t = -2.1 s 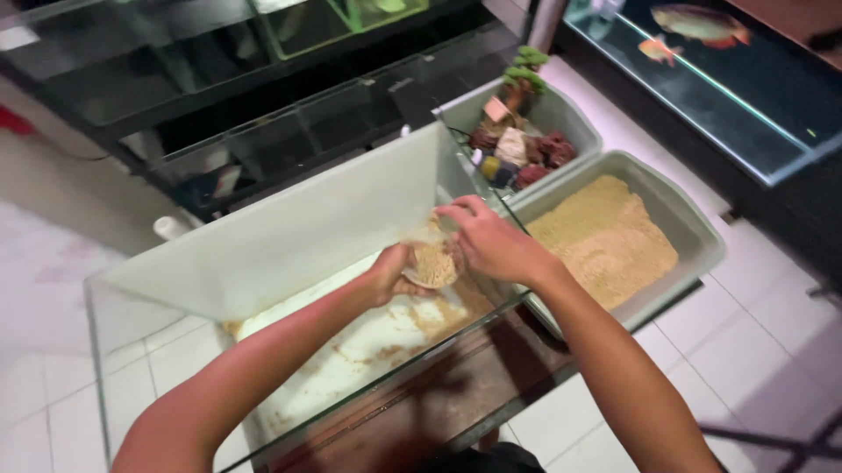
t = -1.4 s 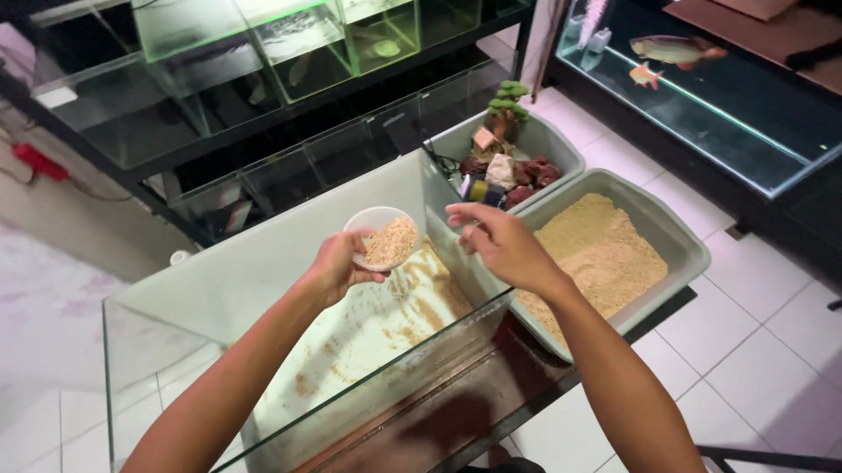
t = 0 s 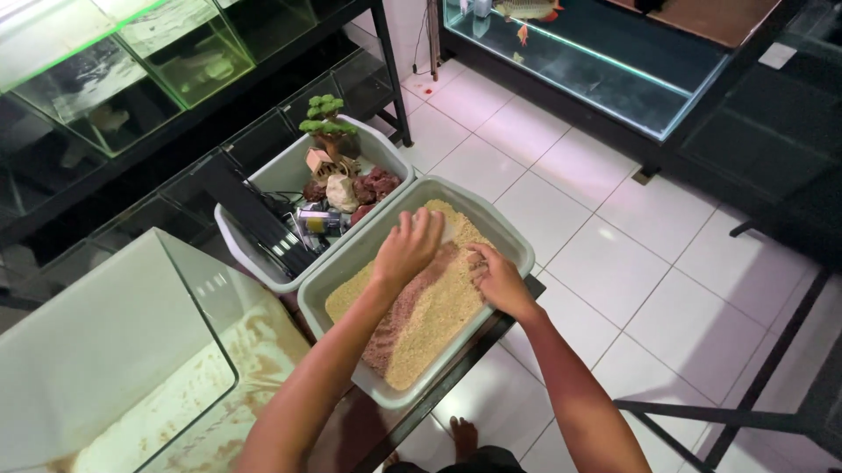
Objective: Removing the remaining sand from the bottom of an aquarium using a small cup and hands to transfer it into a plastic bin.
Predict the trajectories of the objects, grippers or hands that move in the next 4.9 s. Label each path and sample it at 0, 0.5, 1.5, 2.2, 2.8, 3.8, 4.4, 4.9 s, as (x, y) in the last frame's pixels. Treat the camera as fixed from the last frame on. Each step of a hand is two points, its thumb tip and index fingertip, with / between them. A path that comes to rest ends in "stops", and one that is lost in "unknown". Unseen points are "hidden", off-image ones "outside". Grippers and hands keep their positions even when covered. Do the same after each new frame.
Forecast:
small translucent plastic cup: (442, 227) (440, 231) (283, 237) (108, 382) (70, 397) (60, 401) stops
left hand: (431, 230)/(430, 224) (417, 241)/(427, 209) (255, 255)/(268, 243) (71, 382)/(89, 356) (33, 405)/(64, 380) (29, 402)/(53, 389) stops
right hand: (484, 284)/(465, 246) (449, 259)/(444, 210) (294, 252)/(279, 213) (201, 349)/(203, 334) (278, 314)/(277, 310) (293, 300)/(298, 294) (296, 317)/(300, 316) (295, 349)/(303, 337)

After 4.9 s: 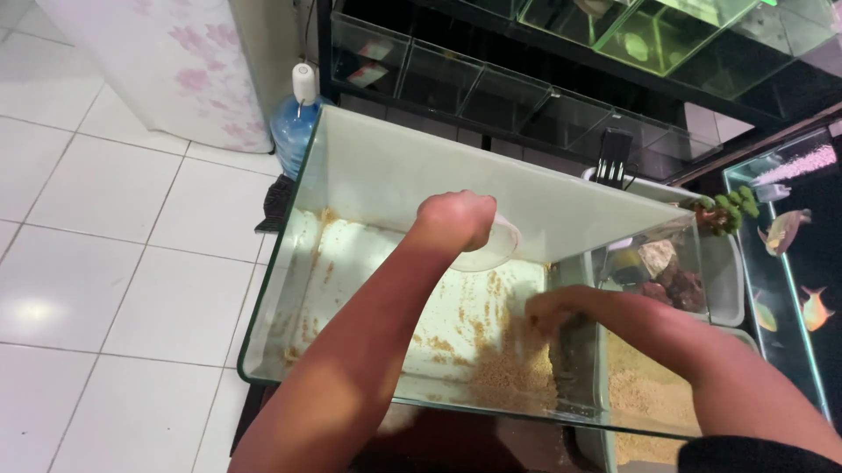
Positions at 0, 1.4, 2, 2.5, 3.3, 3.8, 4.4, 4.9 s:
small translucent plastic cup: (487, 246) (487, 250) (488, 245) (472, 250) (458, 229) (440, 221) (427, 216) (427, 211)
left hand: (475, 232)/(478, 231) (475, 233)/(478, 236) (474, 230)/(480, 229) (468, 229)/(471, 218) (444, 213)/(450, 202) (423, 208)/(428, 197) (411, 198)/(414, 193) (408, 197)/(411, 196)
right hand: (525, 332)/(526, 324) (535, 324)/(526, 329) (531, 322)/(542, 322) (490, 271)/(477, 266) (460, 325)/(456, 325) (430, 332)/(401, 304) (385, 311)/(356, 305) (352, 331)/(368, 339)

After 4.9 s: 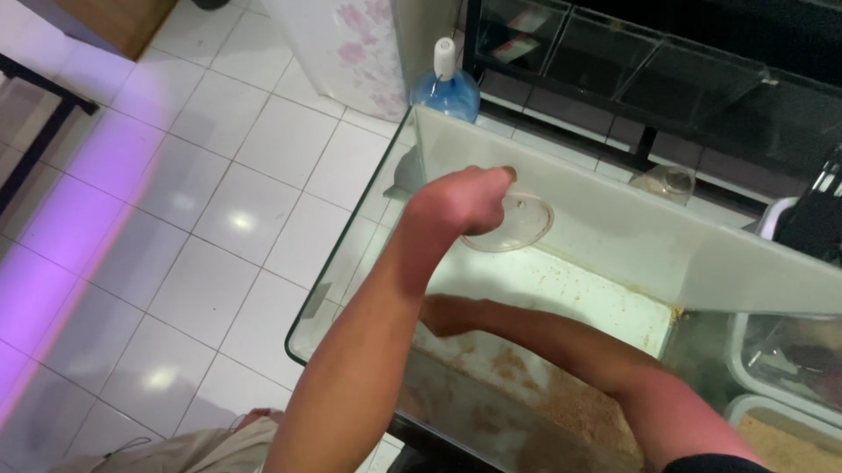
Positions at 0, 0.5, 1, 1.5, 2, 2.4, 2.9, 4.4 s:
small translucent plastic cup: (510, 222) (508, 220) (504, 222) (512, 224) (520, 236) (546, 259) (594, 309) hidden
left hand: (491, 204)/(499, 202) (483, 200)/(496, 197) (484, 200)/(496, 197) (493, 202)/(502, 196) (500, 211)/(514, 204) (551, 238)/(545, 234) (596, 291)/(614, 279) (631, 420)/(671, 373)
right hand: (422, 319)/(436, 331) (424, 306)/(435, 318) (444, 318)/(421, 318) (469, 336)/(445, 324) (511, 371)/(491, 361) (551, 350)/(565, 346) (710, 449)/(690, 425) outside/(800, 464)

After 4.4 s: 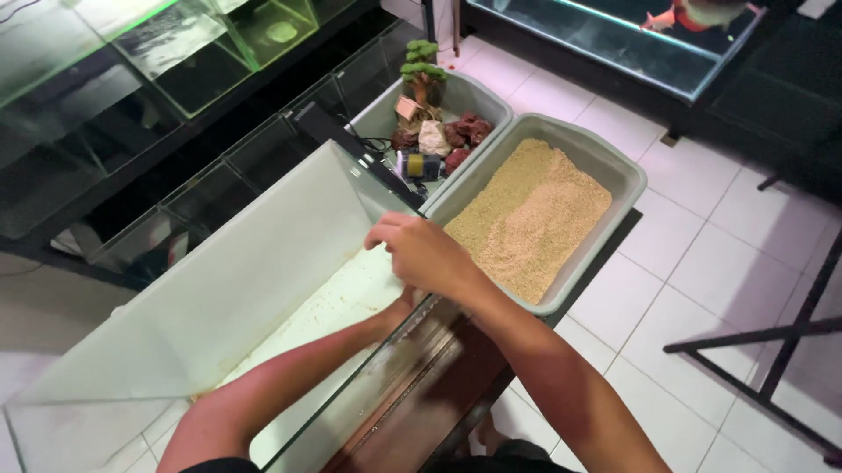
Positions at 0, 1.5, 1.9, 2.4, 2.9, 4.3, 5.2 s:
small translucent plastic cup: hidden (481, 151) (537, 156) (562, 199) (594, 218) (536, 146) (321, 338)
left hand: (430, 306)/(414, 263) (465, 162)/(469, 146) (517, 178)/(529, 147) (497, 203)/(499, 193) (497, 209)/(511, 185) (503, 148)/(516, 139) (254, 296)/(260, 295)
right hand: (400, 246)/(374, 252) (509, 150)/(498, 130) (553, 164)/(538, 137) (580, 204)/(559, 189) (585, 199)/(579, 199) (558, 146)/(545, 119) (336, 309)/(310, 334)

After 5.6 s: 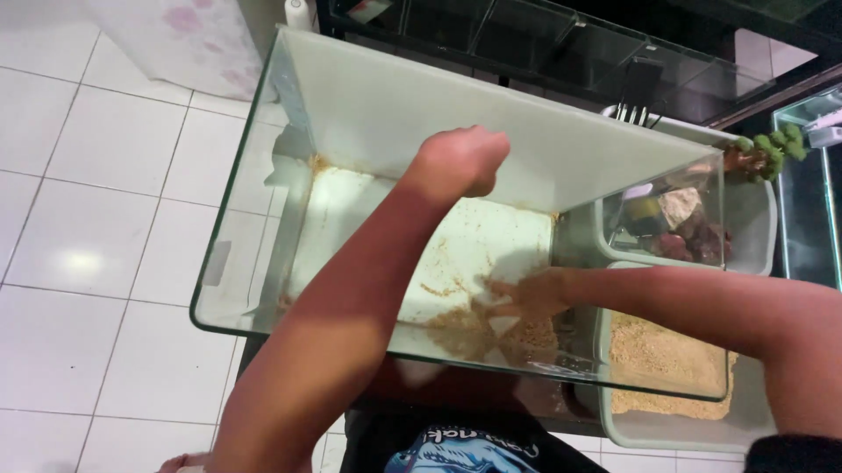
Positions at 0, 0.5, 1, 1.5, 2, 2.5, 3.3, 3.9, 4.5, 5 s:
small translucent plastic cup: (500, 313) (460, 318) (473, 315) (492, 301) (521, 302) (489, 289) (518, 324) (537, 317) (555, 234) (783, 268)
left hand: (479, 177)/(487, 166) (471, 179)/(480, 166) (469, 182)/(477, 175) (471, 186)/(478, 174) (477, 192)/(483, 177) (475, 196)/(481, 184) (476, 196)/(482, 182) (477, 200)/(481, 176) (562, 211)/(556, 197) (804, 246)/(793, 243)
right hand: (507, 325)/(466, 302) (454, 313)/(454, 297) (494, 322)/(451, 307) (514, 296)/(470, 288) (543, 299)/(502, 283) (517, 298)/(482, 281) (534, 303)/(503, 307) (539, 303)/(513, 299) (590, 230)/(559, 204) (833, 280)/(813, 235)

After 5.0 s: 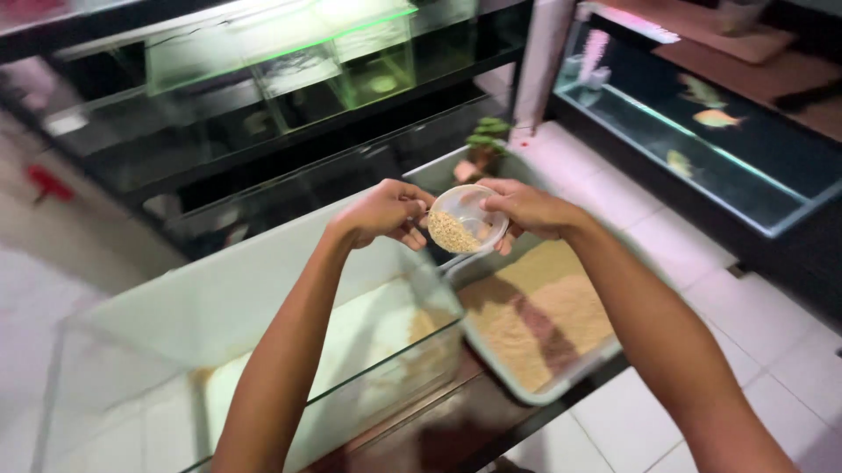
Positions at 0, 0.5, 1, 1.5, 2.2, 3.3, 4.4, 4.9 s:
small translucent plastic cup: (466, 219) (594, 264) (612, 256) (534, 202) (286, 307) (269, 325) stops
left hand: (426, 211)/(437, 209) (547, 231)/(549, 230) (541, 241)/(543, 241) (507, 194)/(509, 184) (255, 304)/(277, 299) (238, 327)/(246, 331) stops
right hand: (482, 207)/(466, 190) (603, 268)/(597, 240) (631, 259)/(610, 232) (558, 200)/(533, 172) (289, 289)/(285, 277) (359, 353)/(369, 356) (376, 373)/(366, 388) (399, 358)/(392, 371)

